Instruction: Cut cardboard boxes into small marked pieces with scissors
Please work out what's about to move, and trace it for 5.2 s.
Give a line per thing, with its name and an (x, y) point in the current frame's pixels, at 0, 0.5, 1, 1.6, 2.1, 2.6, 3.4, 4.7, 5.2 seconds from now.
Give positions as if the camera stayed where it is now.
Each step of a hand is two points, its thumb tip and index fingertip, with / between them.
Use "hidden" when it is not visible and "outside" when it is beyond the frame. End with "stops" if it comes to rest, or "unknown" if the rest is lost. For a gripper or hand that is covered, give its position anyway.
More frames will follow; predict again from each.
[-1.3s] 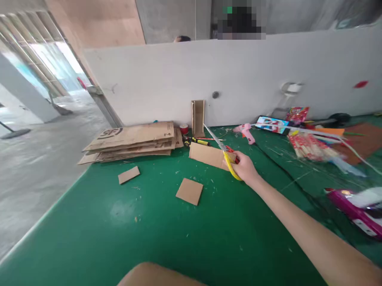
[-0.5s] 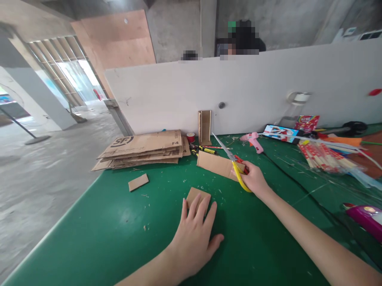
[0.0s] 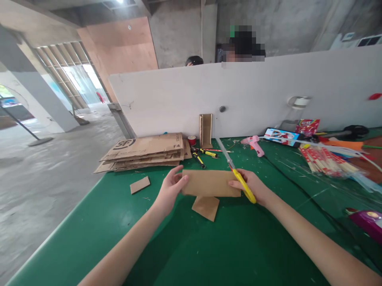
scissors with red and yellow handles: (235, 171) (238, 169) (235, 175) (230, 183) (235, 179) stops
long cardboard strip: (211, 183) (186, 166) (180, 160) (177, 159) (207, 186) (210, 190) (207, 174) (203, 166) (202, 166)
square cardboard piece: (206, 207) (206, 207) (206, 207) (206, 207) (206, 207) (206, 213) (196, 205) (196, 190) (195, 191)
left hand: (189, 176)/(183, 167) (171, 172)/(170, 172) (175, 176)/(169, 172) (179, 178)/(174, 169) (199, 202)/(198, 188) (204, 203)/(200, 195) (199, 190)/(199, 179) (195, 187)/(191, 190) (195, 188)/(189, 187)
right hand: (228, 183)/(229, 177) (231, 177)/(234, 180) (232, 185)/(234, 187) (231, 195)/(238, 194) (237, 181)/(243, 179) (213, 201)/(214, 192) (211, 190)/(208, 187) (211, 191)/(209, 182) (208, 199)/(208, 181)

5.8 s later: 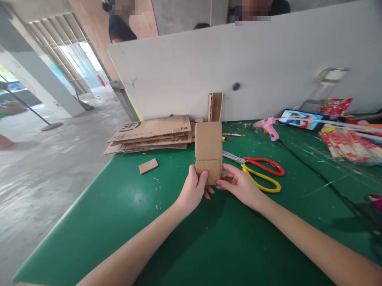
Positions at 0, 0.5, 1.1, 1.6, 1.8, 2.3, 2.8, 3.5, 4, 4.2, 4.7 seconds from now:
long cardboard strip: (209, 151) (205, 150) (204, 150) (208, 150) (214, 152) (210, 152) (229, 160) (213, 153) (207, 150) (222, 154) (220, 155)
square cardboard piece: (208, 172) (207, 171) (205, 169) (208, 171) (212, 173) (210, 173) (215, 181) (196, 165) (197, 166) (207, 172) (222, 172)
left hand: (208, 169)/(203, 173) (206, 169)/(202, 173) (205, 166)/(199, 172) (207, 169)/(202, 173) (210, 171)/(204, 174) (214, 174)/(210, 175) (218, 183)/(215, 183) (200, 166)/(200, 160) (206, 170)/(202, 161) (216, 176)/(217, 169) (203, 166)/(204, 171)
right hand: (216, 181)/(212, 168) (215, 179)/(212, 176) (218, 179)/(218, 185) (217, 181)/(221, 187) (217, 182)/(216, 182) (218, 182)/(218, 185) (223, 175)/(221, 175) (244, 168)/(246, 166) (224, 170)/(224, 172) (214, 175)/(213, 176) (228, 169)/(230, 163)

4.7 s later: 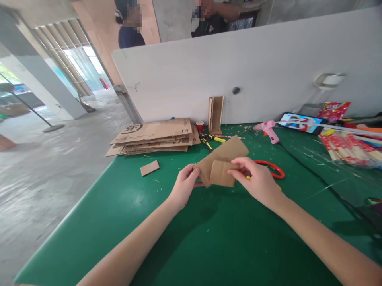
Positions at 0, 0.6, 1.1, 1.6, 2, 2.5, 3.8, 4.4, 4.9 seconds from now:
scissors with red and yellow handles: (261, 168) (261, 168) (261, 168) (261, 168) (261, 168) (261, 168) (261, 168) (249, 166) (246, 164)
long cardboard strip: (221, 157) (235, 167) (237, 171) (223, 157) (230, 159) (227, 159) (220, 163) (211, 155) (205, 151)
square cardboard piece: (223, 174) (220, 180) (221, 181) (207, 167) (214, 169) (211, 176) (212, 183) (203, 173) (197, 169)
left hand: (204, 169)/(205, 173) (217, 181)/(216, 173) (218, 182)/(219, 174) (206, 170)/(205, 164) (211, 175)/(208, 166) (208, 174)/(206, 172) (213, 177)/(209, 179) (205, 171)/(202, 172) (200, 167)/(197, 169)
right hand: (229, 171)/(231, 165) (226, 175)/(222, 167) (226, 173)/(226, 166) (223, 175)/(228, 182) (219, 175)/(222, 184) (217, 182)/(220, 187) (218, 183)/(216, 187) (254, 173)/(259, 174) (265, 178)/(260, 172)

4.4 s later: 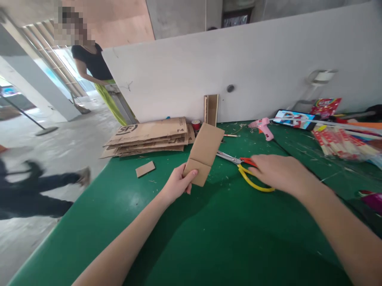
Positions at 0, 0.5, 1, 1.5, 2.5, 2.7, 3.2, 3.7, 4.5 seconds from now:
scissors with red and yellow handles: (242, 163) (240, 162) (240, 165) (234, 170) (230, 170) (229, 171) (229, 171) (227, 172) (225, 174)
long cardboard strip: (204, 153) (198, 150) (181, 140) (187, 144) (196, 148) (196, 149) (196, 148) (196, 147) (199, 149)
square cardboard piece: (197, 172) (191, 168) (180, 159) (182, 164) (190, 168) stops
left hand: (198, 170)/(196, 171) (193, 166)/(190, 168) (179, 157)/(179, 162) (182, 161)/(180, 165) (190, 165)/(189, 168) (190, 166)/(190, 168) (190, 165)/(189, 168) (188, 165)/(186, 168) (189, 168)/(188, 170)
right hand: (247, 170)/(252, 171) (258, 175)/(253, 169) (244, 175)/(248, 171) (236, 181)/(238, 177) (232, 183)/(235, 179) (230, 184)/(236, 180) (227, 184)/(239, 180) (227, 188)/(235, 180) (222, 185)/(237, 183)

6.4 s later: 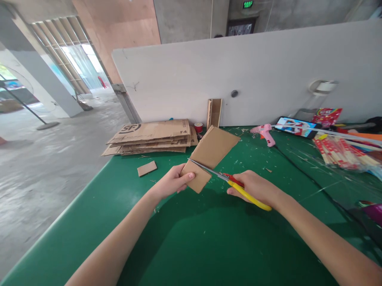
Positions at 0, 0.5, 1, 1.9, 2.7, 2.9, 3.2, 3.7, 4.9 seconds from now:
scissors with red and yellow handles: (229, 180) (226, 181) (227, 182) (225, 184) (226, 152) (221, 153) (227, 150) (234, 149) (230, 157)
long cardboard strip: (210, 156) (212, 158) (213, 158) (221, 152) (216, 164) (211, 166) (213, 160) (212, 158) (208, 154)
square cardboard piece: (196, 176) (199, 178) (199, 180) (202, 183) (196, 178) (193, 177) (202, 171) (203, 170) (199, 166)
left hand: (195, 174)/(193, 177) (198, 176)/(196, 178) (198, 177)/(196, 180) (202, 180)/(199, 183) (197, 177)/(192, 179) (195, 177)/(191, 177) (202, 170)/(199, 167) (203, 172)/(196, 156) (195, 158)/(194, 158)
right hand: (225, 191)/(240, 192) (223, 190)/(237, 193) (225, 190)/(236, 194) (223, 191)/(236, 198) (225, 165)/(233, 163) (219, 168)/(228, 163) (219, 164)/(226, 160) (219, 158)/(225, 157) (209, 162)/(210, 161)

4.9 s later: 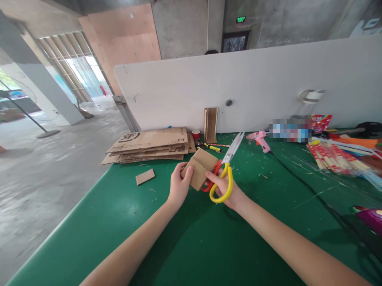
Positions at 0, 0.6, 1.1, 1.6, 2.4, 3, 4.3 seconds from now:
scissors with red and yellow handles: (225, 164) (224, 166) (221, 167) (218, 168) (226, 168) (229, 167) (221, 172)
long cardboard strip: (204, 162) (205, 164) (203, 165) (203, 165) (208, 162) (179, 146) (190, 151)
square cardboard piece: (196, 174) (197, 177) (196, 178) (196, 177) (199, 172) (173, 158) (183, 163)
left hand: (192, 166)/(191, 166) (190, 167)/(191, 164) (191, 168)/(192, 163) (190, 166)/(193, 164) (197, 171)/(199, 167) (171, 158)/(174, 155) (180, 163)/(184, 159)

